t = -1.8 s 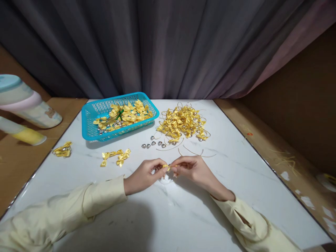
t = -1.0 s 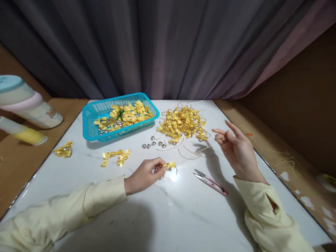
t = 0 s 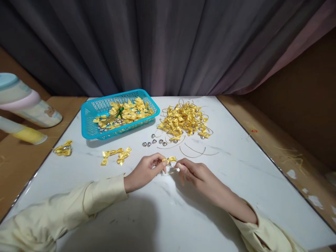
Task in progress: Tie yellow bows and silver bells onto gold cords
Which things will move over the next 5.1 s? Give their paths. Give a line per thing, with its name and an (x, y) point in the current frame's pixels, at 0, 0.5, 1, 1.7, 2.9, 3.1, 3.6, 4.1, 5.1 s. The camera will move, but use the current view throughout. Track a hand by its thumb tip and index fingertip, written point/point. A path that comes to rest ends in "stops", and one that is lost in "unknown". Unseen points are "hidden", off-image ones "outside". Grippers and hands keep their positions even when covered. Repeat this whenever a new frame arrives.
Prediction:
left hand: (168, 162)/(167, 167) (168, 162)/(167, 167) (168, 162)/(167, 167) (167, 163)/(167, 167) (166, 157)/(165, 164) (166, 157)/(165, 162) (166, 158)/(164, 163) (166, 156)/(164, 162) (167, 169)/(164, 175)
right hand: (178, 164)/(180, 177) (174, 165)/(173, 173) (178, 169)/(172, 174) (177, 171)/(174, 179) (173, 168)/(170, 174) (173, 167)/(169, 172) (175, 170)/(168, 171) (174, 172)/(170, 164) (174, 162)/(178, 158)

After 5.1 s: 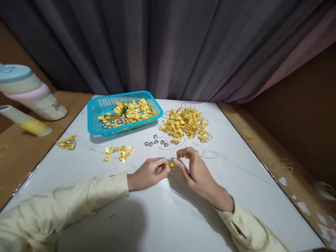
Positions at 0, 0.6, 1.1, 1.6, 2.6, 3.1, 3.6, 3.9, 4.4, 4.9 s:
yellow bow with bell and gold cord: (171, 165) (171, 168) (171, 170) (172, 170) (173, 160) stops
left hand: (169, 168)/(166, 174) (169, 171)/(167, 175) (167, 173)/(167, 175) (167, 173)/(167, 176) (170, 163)/(171, 167) (170, 162)/(171, 165) (169, 161)/(168, 164) (169, 160)/(169, 164) (171, 162)/(171, 166) (170, 163)/(169, 165)
right hand: (177, 162)/(180, 159) (179, 167)/(182, 160) (254, 150)/(288, 165) (276, 140)/(315, 149) (188, 162)/(183, 156) (181, 166)/(179, 164) (173, 174)/(169, 171) (171, 165)/(169, 167) (170, 166)/(167, 171) (170, 168)/(167, 169)

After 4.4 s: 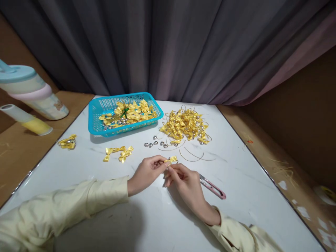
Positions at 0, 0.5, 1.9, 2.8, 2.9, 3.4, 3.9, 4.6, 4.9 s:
yellow bow with bell and gold cord: (171, 160) (171, 160) (170, 161) (174, 172) (174, 171) (172, 166) (174, 177) (171, 164) (170, 162)
left hand: (170, 163)/(170, 167) (169, 164)/(168, 166) (167, 165)/(167, 168) (170, 176)/(171, 179) (170, 176)/(171, 178) (169, 170)/(168, 172) (171, 181)/(171, 186) (169, 169)/(169, 171) (169, 164)/(168, 168)
right hand: (169, 167)/(166, 172) (169, 169)/(166, 170) (173, 167)/(176, 171) (177, 160)/(178, 169) (178, 159)/(180, 168) (176, 173)/(182, 181) (175, 167)/(180, 175) (177, 176)/(177, 182) (178, 179)/(167, 173)

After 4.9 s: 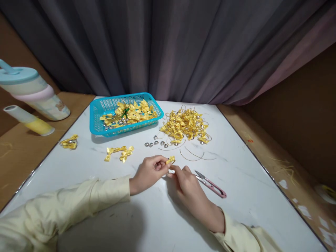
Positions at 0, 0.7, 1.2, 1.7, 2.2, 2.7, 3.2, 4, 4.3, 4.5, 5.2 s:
right hand: (179, 178)/(168, 172) (172, 172)/(168, 178) (170, 169)/(171, 181) (170, 168)/(174, 180) (172, 167)/(176, 179) (172, 167)/(178, 179) (171, 167)/(177, 179) (172, 166)/(177, 168) (175, 164)/(179, 170) (173, 166)/(179, 169) (179, 155)/(180, 143)

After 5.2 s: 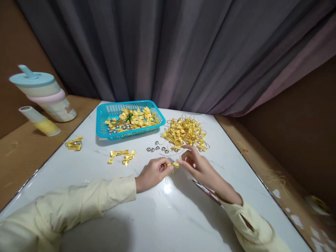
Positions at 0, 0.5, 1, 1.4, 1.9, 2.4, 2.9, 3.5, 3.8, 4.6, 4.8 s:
yellow bow with bell and gold cord: (174, 165) (173, 169) (176, 170) (176, 175) (178, 179) (179, 178) (178, 176) (177, 176) (180, 175) (176, 180) (177, 172)
left hand: (172, 166)/(171, 170) (173, 170)/(171, 174) (174, 171)/(171, 175) (175, 177)/(172, 181) (177, 181)/(173, 184) (178, 180)/(174, 181) (177, 177)/(173, 179) (177, 177)/(173, 180) (179, 172)/(175, 178) (177, 171)/(170, 179) (175, 168)/(169, 178)
right hand: (181, 160)/(181, 150) (173, 164)/(171, 148) (180, 150)/(183, 138) (227, 126)/(240, 117) (205, 142)/(209, 143) (188, 178)/(178, 168) (181, 170)/(188, 176) (178, 165)/(187, 171) (181, 165)/(189, 172) (180, 186)/(187, 190) (179, 178)/(185, 183)

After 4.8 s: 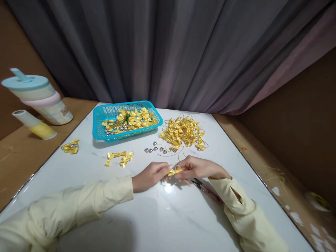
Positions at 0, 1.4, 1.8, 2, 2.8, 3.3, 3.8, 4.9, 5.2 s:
yellow bow with bell and gold cord: (174, 172) (173, 173) (174, 171) (173, 171) (176, 175) (172, 179) (171, 187) (171, 168) (171, 168)
pink thread snips: (207, 190) (207, 190) (207, 190) (207, 190) hidden hidden hidden (213, 183) (192, 180)
left hand: (173, 168)/(166, 178) (174, 169)/(169, 178) (174, 170)/(168, 178) (174, 172)/(168, 179) (174, 171)/(175, 173) (172, 173)/(174, 173) (172, 180)/(178, 183) (170, 160)/(176, 162) (171, 160)/(177, 162)
right hand: (176, 178)/(183, 183) (179, 169)/(179, 177) (179, 170)/(179, 177) (178, 170)/(178, 175) (181, 172)/(179, 162) (179, 175)/(176, 174) (180, 170)/(176, 168) (213, 184)/(209, 184) (194, 176)/(189, 178)

